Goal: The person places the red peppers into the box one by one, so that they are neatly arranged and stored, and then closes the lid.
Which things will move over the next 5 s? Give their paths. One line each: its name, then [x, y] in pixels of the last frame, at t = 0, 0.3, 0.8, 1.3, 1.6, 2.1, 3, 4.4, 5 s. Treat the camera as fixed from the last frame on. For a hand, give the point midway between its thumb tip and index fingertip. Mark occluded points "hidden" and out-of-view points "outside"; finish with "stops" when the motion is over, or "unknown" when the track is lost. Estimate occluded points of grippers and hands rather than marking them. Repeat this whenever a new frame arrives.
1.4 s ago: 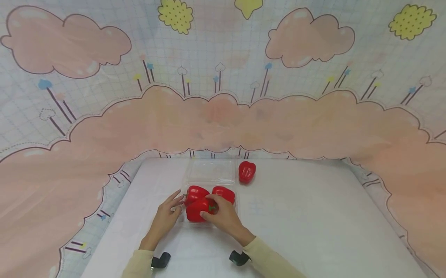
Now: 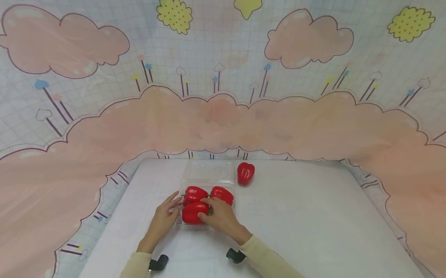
right hand: [196, 209] [195, 210] [199, 208] [212, 196] [224, 186] [238, 175] [247, 167] [244, 164] [245, 169]

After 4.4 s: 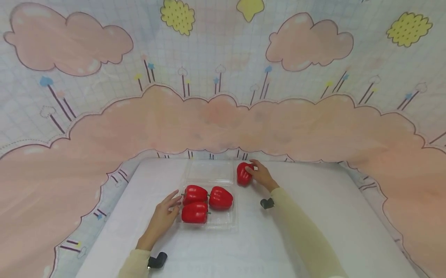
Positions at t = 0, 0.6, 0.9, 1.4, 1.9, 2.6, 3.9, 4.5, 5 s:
red bell pepper: [245, 173] [245, 174] [245, 175] [249, 176] [249, 176] [253, 178] [261, 182] [258, 185] [254, 190]
right hand: [244, 165] [244, 169] [244, 169] [245, 170] [247, 170] [251, 172] [260, 178] [257, 181] [253, 187]

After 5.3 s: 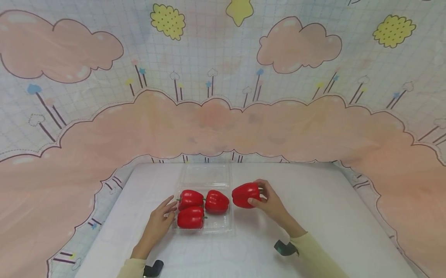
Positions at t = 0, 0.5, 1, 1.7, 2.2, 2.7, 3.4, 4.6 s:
red bell pepper: [246, 195] [240, 200] [235, 203] [228, 206] [223, 208] [221, 209] [218, 213] [216, 215]
right hand: [245, 191] [238, 196] [233, 199] [225, 203] [221, 206] [218, 209] [215, 213] [214, 213]

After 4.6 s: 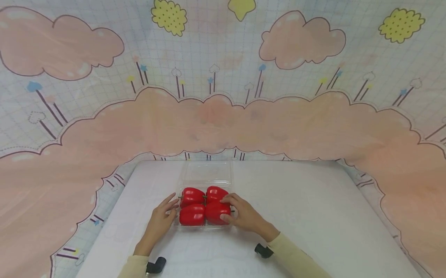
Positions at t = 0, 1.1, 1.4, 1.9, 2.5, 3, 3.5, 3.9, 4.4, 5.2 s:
right hand: [216, 210] [218, 205] [223, 197] [229, 183] [231, 174] [230, 171] stops

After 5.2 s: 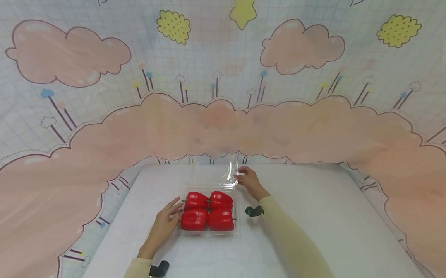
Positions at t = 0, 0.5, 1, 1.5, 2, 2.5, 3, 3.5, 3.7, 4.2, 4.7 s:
left hand: [177, 207] [178, 207] [178, 206] [172, 198] [165, 179] [164, 164] [169, 158] [172, 160] [171, 162] [169, 170] [169, 177]

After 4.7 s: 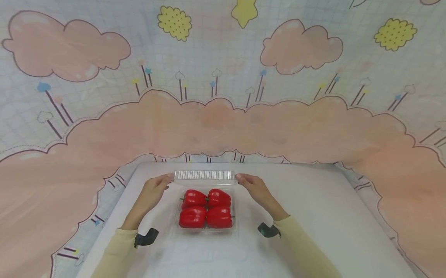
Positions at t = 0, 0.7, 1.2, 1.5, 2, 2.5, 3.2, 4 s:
left hand: [167, 175] [169, 181] [172, 186] [173, 188] [173, 193] [172, 200] [173, 204] [174, 206]
right hand: [232, 177] [231, 181] [232, 185] [231, 187] [232, 191] [232, 197] [232, 202] [232, 204]

